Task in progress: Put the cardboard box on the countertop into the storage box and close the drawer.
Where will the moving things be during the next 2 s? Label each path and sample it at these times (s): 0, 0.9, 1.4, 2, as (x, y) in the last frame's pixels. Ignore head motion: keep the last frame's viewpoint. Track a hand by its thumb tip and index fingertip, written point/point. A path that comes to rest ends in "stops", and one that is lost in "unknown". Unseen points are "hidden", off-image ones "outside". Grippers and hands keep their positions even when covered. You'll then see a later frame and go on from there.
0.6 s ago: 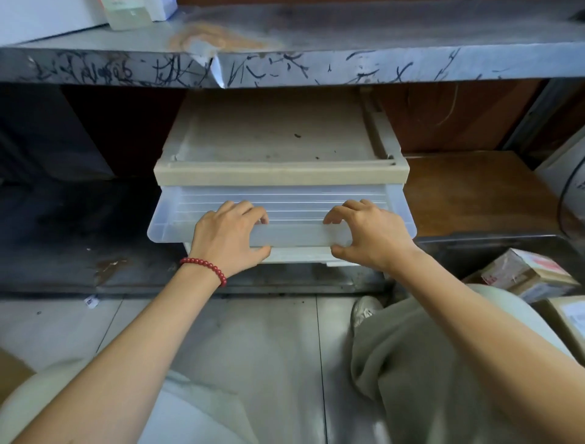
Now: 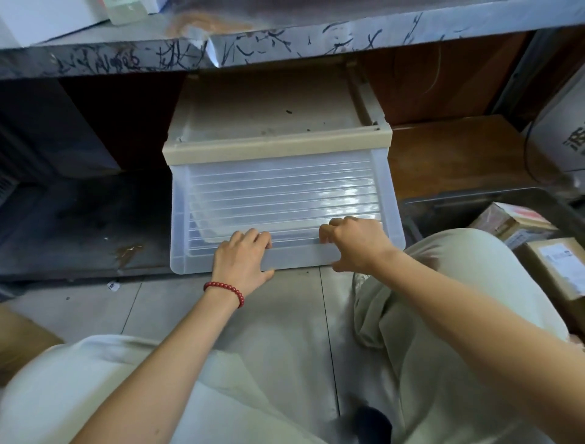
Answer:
translucent ribbed storage box door: (284, 209) (283, 200) (283, 194) (285, 193)
left hand: (276, 264)/(269, 242) (267, 254)/(266, 240) (279, 240)/(271, 228) (272, 207)/(260, 185)
right hand: (327, 259)/(318, 229) (331, 246)/(322, 236) (315, 244)/(318, 225) (312, 196)/(317, 167)

